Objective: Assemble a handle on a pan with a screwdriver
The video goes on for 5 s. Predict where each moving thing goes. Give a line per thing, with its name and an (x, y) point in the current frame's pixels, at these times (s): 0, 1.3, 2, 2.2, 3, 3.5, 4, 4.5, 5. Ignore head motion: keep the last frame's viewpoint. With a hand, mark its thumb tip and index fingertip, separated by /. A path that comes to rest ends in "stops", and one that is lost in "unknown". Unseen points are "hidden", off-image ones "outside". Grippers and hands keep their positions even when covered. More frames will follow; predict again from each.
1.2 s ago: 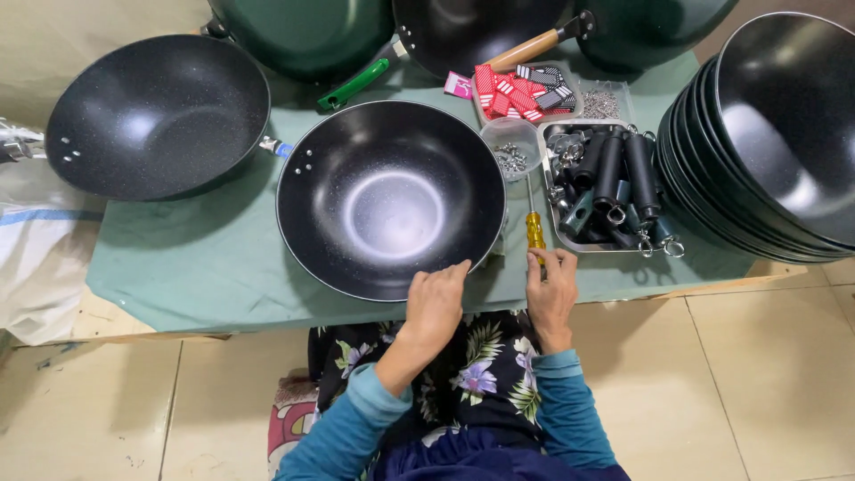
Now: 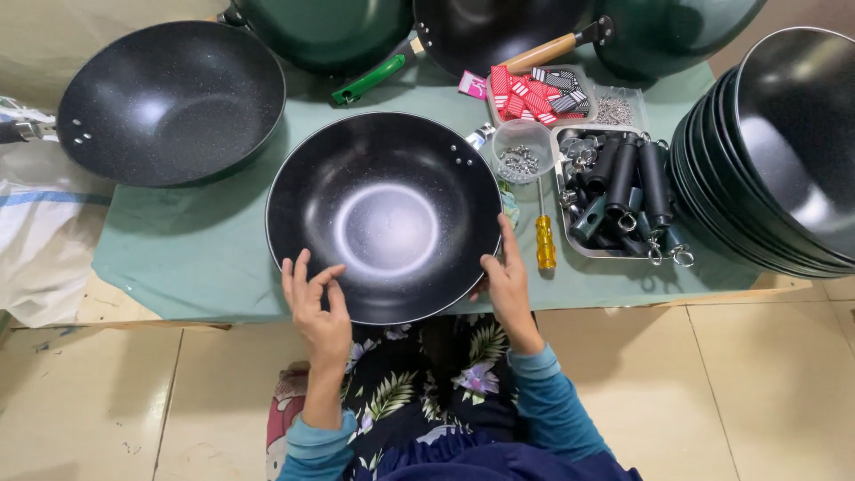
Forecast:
black wok with metal handle bracket: (383, 218) (393, 197) (388, 209) (387, 213) (384, 212) (386, 213) stops
black cylindrical pan handle: (621, 175) (621, 175) (621, 175) (621, 175) (630, 189) (615, 250) (602, 288) (587, 282) (589, 281)
left hand: (330, 284)/(343, 269) (346, 302)/(341, 300) (506, 248)/(511, 242) (513, 244)/(516, 239) (503, 255)/(504, 242) (512, 261)/(509, 246) (518, 254)/(508, 254) stops
right hand: (486, 257)/(504, 214) (539, 243)/(544, 228) (521, 236)/(527, 225) (524, 236)/(522, 228) (615, 215)/(636, 200) (667, 273)/(671, 258) (639, 292)/(629, 274) (640, 300)/(634, 283) (644, 298)/(637, 280)

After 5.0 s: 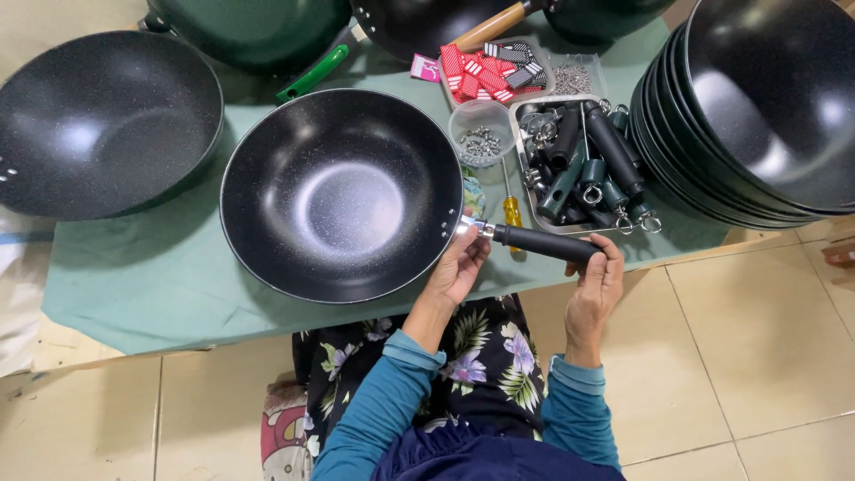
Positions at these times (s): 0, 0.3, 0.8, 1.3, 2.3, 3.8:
black wok with metal handle bracket: (342, 196) (341, 196) (340, 196) (340, 198) (333, 193) (322, 194)
black cylindrical pan handle: (548, 244) (547, 244) (546, 240) (540, 239) (525, 234) (514, 221)
left hand: (474, 225)/(467, 226) (474, 225)/(467, 227) (474, 225)/(466, 226) (471, 227)/(463, 229) (469, 220)/(458, 225) (489, 218)/(485, 213)
right hand: (605, 255)/(597, 238) (602, 255)/(595, 237) (602, 253)/(596, 233) (596, 241)/(590, 224) (563, 242)/(571, 227) (605, 201)/(608, 195)

